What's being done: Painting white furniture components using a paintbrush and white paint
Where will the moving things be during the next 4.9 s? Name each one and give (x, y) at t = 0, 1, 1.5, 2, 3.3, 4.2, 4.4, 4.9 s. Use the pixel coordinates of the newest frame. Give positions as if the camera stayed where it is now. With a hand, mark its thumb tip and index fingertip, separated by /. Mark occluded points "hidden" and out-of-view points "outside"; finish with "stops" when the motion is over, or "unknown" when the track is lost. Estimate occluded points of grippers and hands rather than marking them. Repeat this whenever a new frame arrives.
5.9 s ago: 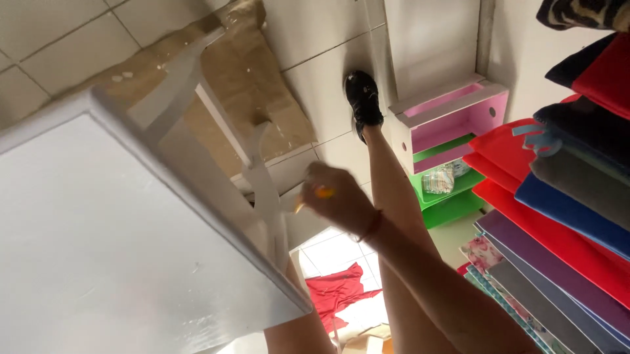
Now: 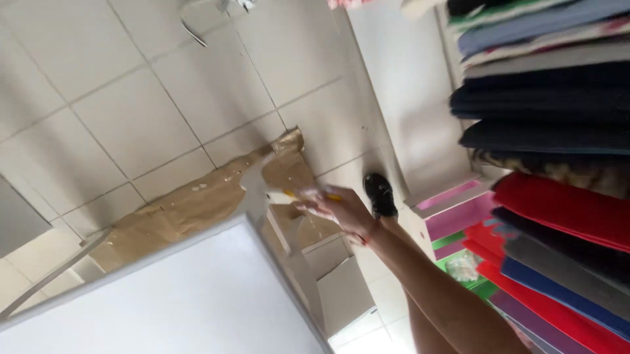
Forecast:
yellow-handled paintbrush: (298, 196) outside outside outside outside outside outside outside
right hand: (311, 191)/(302, 188) outside unknown

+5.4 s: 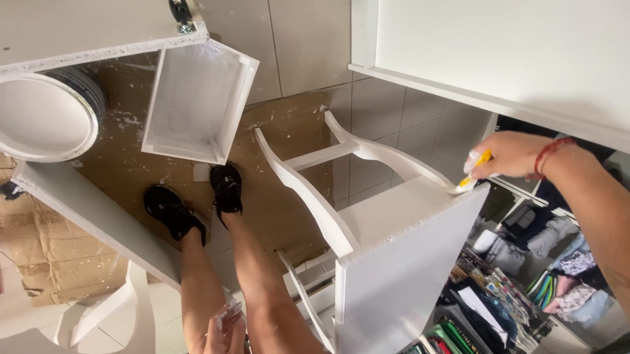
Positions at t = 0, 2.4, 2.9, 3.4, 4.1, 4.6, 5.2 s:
yellow-handled paintbrush: (474, 171) (27, 118) (74, 113) (54, 141) (226, 95) (500, 144) (484, 148)
right hand: (471, 176)/(471, 174) (16, 113)/(37, 113) (75, 85)/(101, 107) (65, 114)/(77, 138) (260, 67)/(259, 76) (497, 122)/(503, 137) (470, 132)/(477, 146)

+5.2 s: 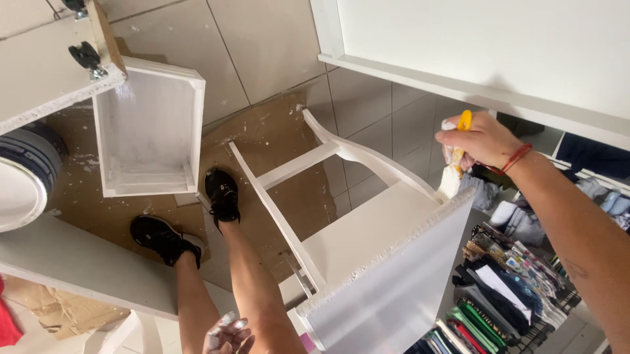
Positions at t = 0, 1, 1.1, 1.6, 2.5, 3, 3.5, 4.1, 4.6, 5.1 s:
yellow-handled paintbrush: (457, 154) (411, 148) (401, 132) (411, 160) (296, 226) (272, 222) (208, 251) (223, 231) (219, 198) (230, 197)
left hand: (230, 342)/(232, 316) (237, 342)/(237, 315) (241, 341)/(241, 314) (243, 348)/(244, 321) outside/(223, 340) outside outside outside/(206, 334) (233, 313)/(231, 299) (217, 275)/(216, 269)
right hand: (438, 136)/(448, 152) (392, 127)/(408, 135) (392, 125)/(408, 138) (398, 137)/(413, 160) (277, 206)/(295, 222) (245, 200)/(262, 217) (192, 242)/(209, 249) (221, 230)/(225, 228) (214, 212)/(216, 211) (220, 217)/(223, 217)

